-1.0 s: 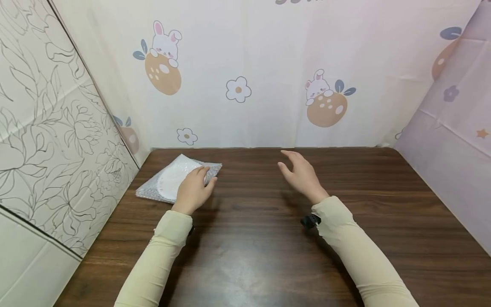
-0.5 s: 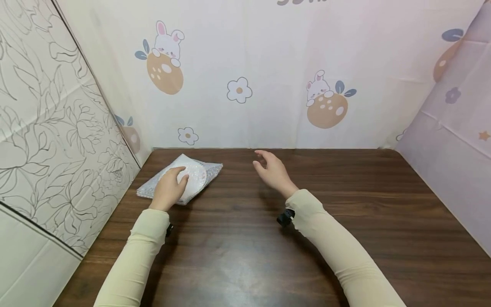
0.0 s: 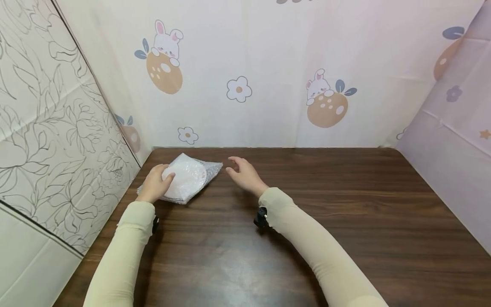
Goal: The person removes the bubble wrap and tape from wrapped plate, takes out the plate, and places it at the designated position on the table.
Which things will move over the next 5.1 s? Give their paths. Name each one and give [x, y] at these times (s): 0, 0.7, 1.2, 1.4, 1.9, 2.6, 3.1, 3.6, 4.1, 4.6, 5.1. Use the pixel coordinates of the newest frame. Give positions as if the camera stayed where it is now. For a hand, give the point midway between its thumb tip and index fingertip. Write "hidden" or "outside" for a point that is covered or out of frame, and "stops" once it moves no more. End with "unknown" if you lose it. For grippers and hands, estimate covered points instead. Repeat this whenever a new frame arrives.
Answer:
white patterned plate: [183, 180] [183, 180] [183, 180] [184, 180] [188, 180] [195, 181] [201, 182] [207, 182] [215, 183] [224, 184] [234, 186]
bubble wrap sheet: [183, 179] [183, 178] [183, 178] [184, 178] [188, 180] [195, 180] [201, 181] [207, 181] [215, 182] [224, 183] [234, 185]
right hand: [234, 163] [219, 173] [216, 176] [216, 176] [219, 177] [227, 177] [233, 177] [240, 179] [249, 181] [258, 182] [268, 186]

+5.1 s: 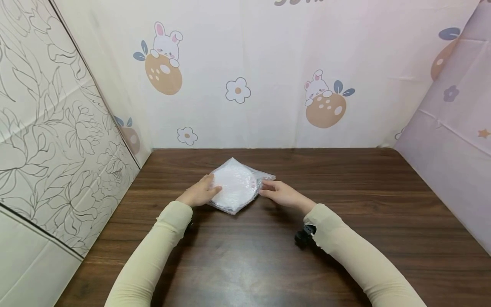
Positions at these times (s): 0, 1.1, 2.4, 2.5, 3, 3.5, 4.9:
white patterned plate: [233, 187] [252, 189] [256, 193] stops
bubble wrap sheet: [233, 186] [252, 189] [257, 192] stops
left hand: [223, 180] [242, 183] [248, 185] [251, 189] [256, 197] unknown
right hand: [268, 186] [289, 193] [298, 188] [296, 187] [284, 195] [277, 207] [278, 214]

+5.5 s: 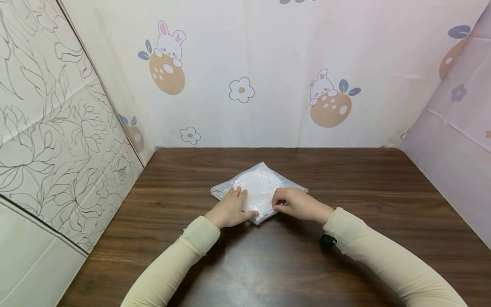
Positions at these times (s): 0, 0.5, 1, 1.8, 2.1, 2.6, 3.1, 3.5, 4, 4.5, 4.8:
right hand: [281, 210] [281, 207] [281, 201] [284, 196] [290, 180] [291, 182] [287, 188] stops

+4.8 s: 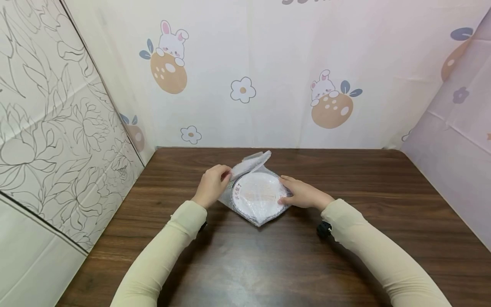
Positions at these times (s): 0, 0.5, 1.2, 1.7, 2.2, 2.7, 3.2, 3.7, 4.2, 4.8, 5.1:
left hand: [238, 174] [231, 164] [226, 158] [237, 159] [238, 162] [236, 168] [237, 174] [235, 169] [240, 167] [252, 187] [254, 192]

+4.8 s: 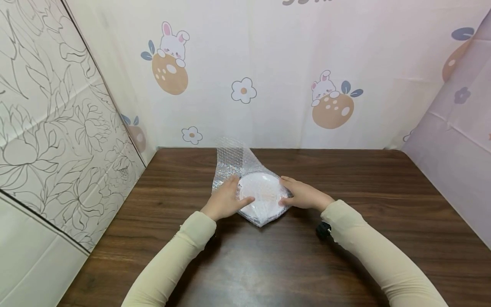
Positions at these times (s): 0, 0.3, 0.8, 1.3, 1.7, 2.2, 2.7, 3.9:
bubble wrap sheet: [250, 185] [250, 185] [250, 185] [250, 185] [252, 184] [253, 184] [256, 183] [260, 180]
left hand: [253, 187] [255, 192] [252, 196] stops

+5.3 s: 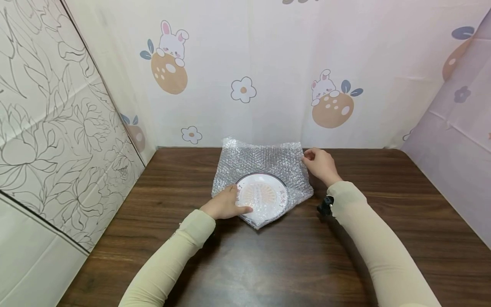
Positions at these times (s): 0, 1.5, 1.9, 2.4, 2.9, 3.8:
left hand: [251, 197] [251, 197] [251, 196] [245, 188] [244, 192] [245, 194]
right hand: [312, 157] [290, 181] unknown

